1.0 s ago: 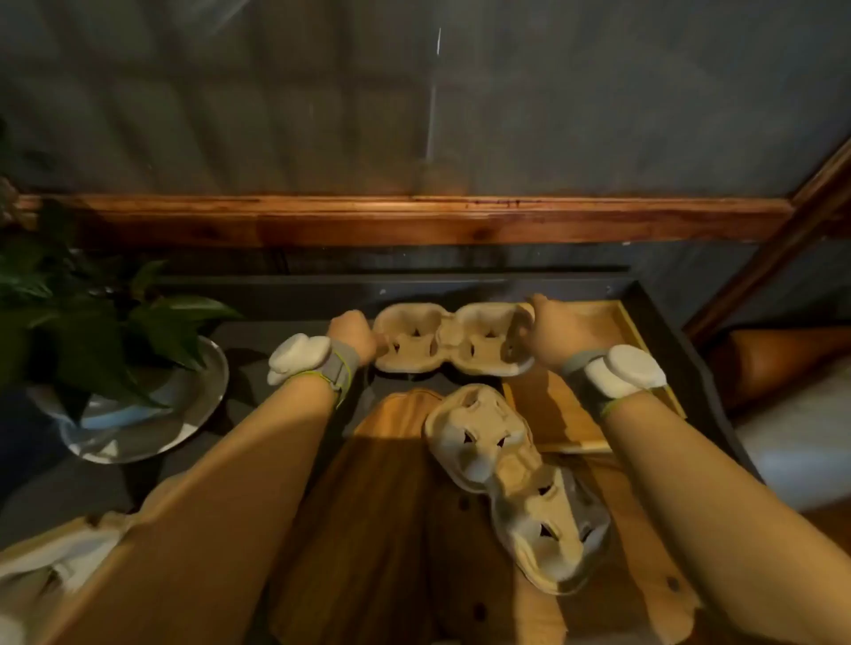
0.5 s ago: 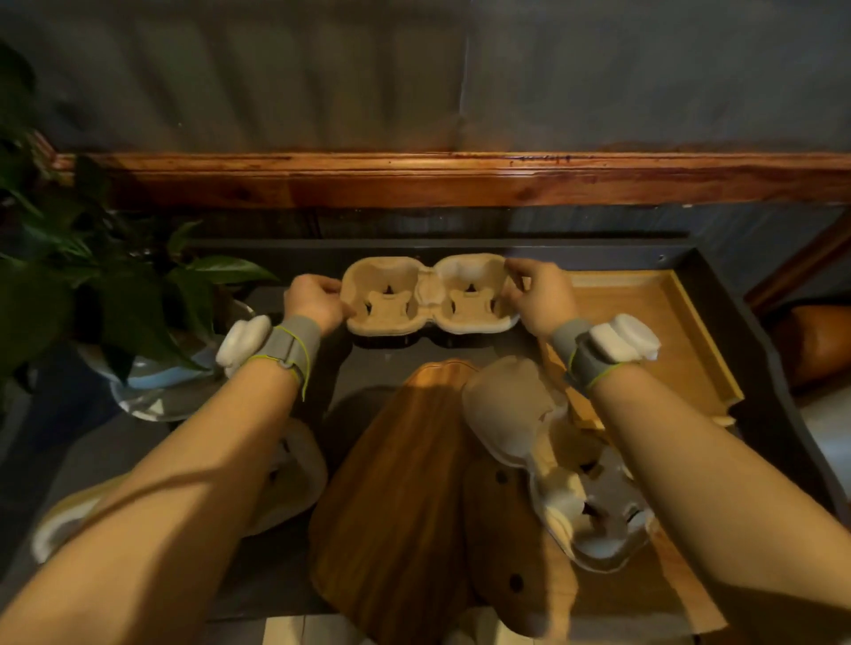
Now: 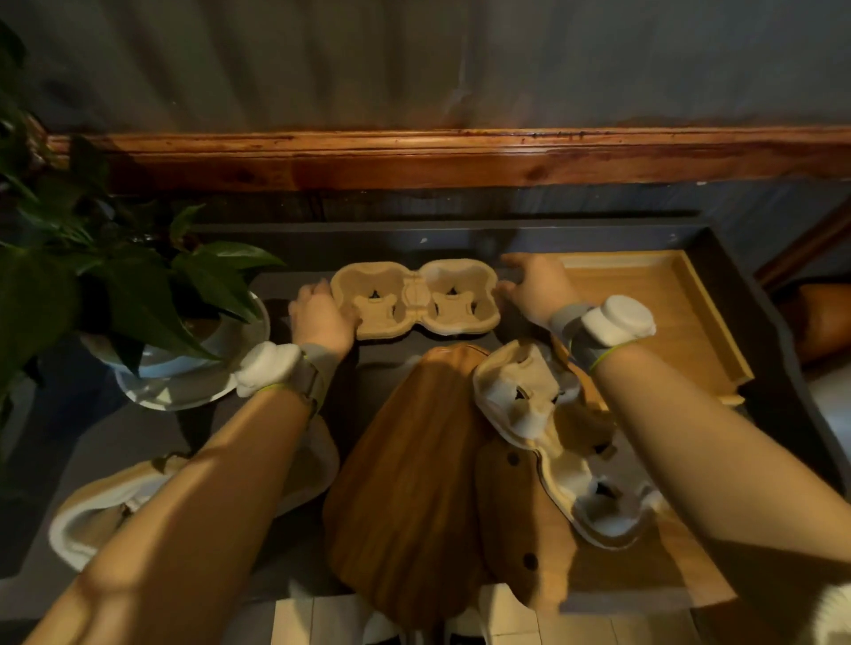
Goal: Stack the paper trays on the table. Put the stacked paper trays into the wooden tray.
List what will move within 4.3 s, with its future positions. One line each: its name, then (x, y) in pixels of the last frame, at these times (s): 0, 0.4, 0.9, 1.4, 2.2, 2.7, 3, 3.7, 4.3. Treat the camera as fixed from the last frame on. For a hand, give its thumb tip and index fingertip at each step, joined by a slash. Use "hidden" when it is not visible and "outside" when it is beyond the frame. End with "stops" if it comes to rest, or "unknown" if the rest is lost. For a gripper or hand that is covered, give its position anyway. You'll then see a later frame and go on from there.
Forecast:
two-cup paper pulp tray: (565, 443) (565, 443) (577, 424) (529, 324) (409, 289) (403, 291) (405, 297) (405, 297) hidden
two-cup paper pulp tray: (179, 481) (179, 481) (179, 481) (179, 481) (179, 481) (179, 481) (179, 481) (201, 496) (399, 276)
left hand: (353, 308)/(323, 281) (532, 375)/(489, 306) (564, 387)/(528, 320) (429, 282)/(415, 274) (330, 294)/(327, 280) (331, 313)/(315, 298) (276, 383)/(245, 372) (153, 472)/(160, 450) (315, 313)/(301, 294)
right hand: (498, 281)/(503, 257) (553, 400)/(574, 339) (594, 475)/(611, 387) (670, 270)/(590, 305) (479, 280)/(493, 263) (456, 280)/(463, 258) (338, 354)/(342, 330) (302, 414)/(283, 380) (470, 253)/(487, 229)

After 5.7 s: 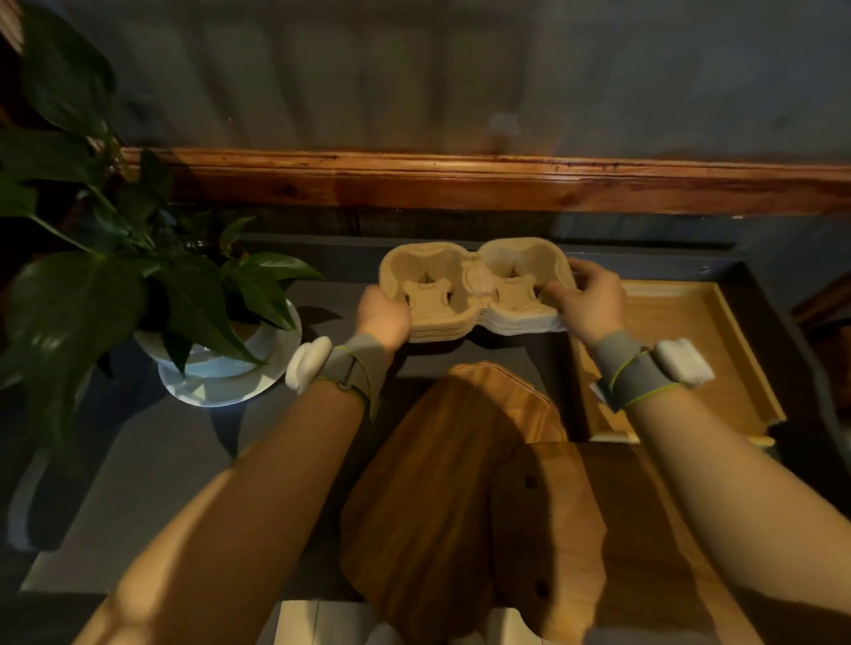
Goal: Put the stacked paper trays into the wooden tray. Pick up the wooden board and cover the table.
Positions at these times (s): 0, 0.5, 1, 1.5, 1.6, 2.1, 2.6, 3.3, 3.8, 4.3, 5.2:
two-cup paper pulp tray: (476, 285) (658, 287) (649, 295) (657, 295) stops
oval wooden board with black feet: (625, 545) (625, 545) (625, 545) (625, 545) (625, 545) (627, 540) (637, 566) (469, 478) (456, 490) (452, 485) (396, 382)
left hand: (403, 302)/(397, 296) (590, 286)/(565, 287) (589, 297)/(579, 299) (569, 376)/(539, 366) (558, 432)/(520, 405) (559, 559)/(512, 455) (526, 542)/(512, 502) (402, 568)/(407, 611) (391, 570)/(393, 643) (393, 596)/(380, 569) (377, 488)/(367, 484)
right hand: (544, 288)/(559, 266) (742, 287)/(736, 278) (731, 309)/(731, 288) (722, 390)/(720, 364) (709, 452)/(710, 424) (727, 550)/(764, 546) (787, 539)/(774, 520) (508, 348)/(549, 374) (477, 372)/(505, 374) (498, 384)/(512, 377) (437, 287)/(421, 276)

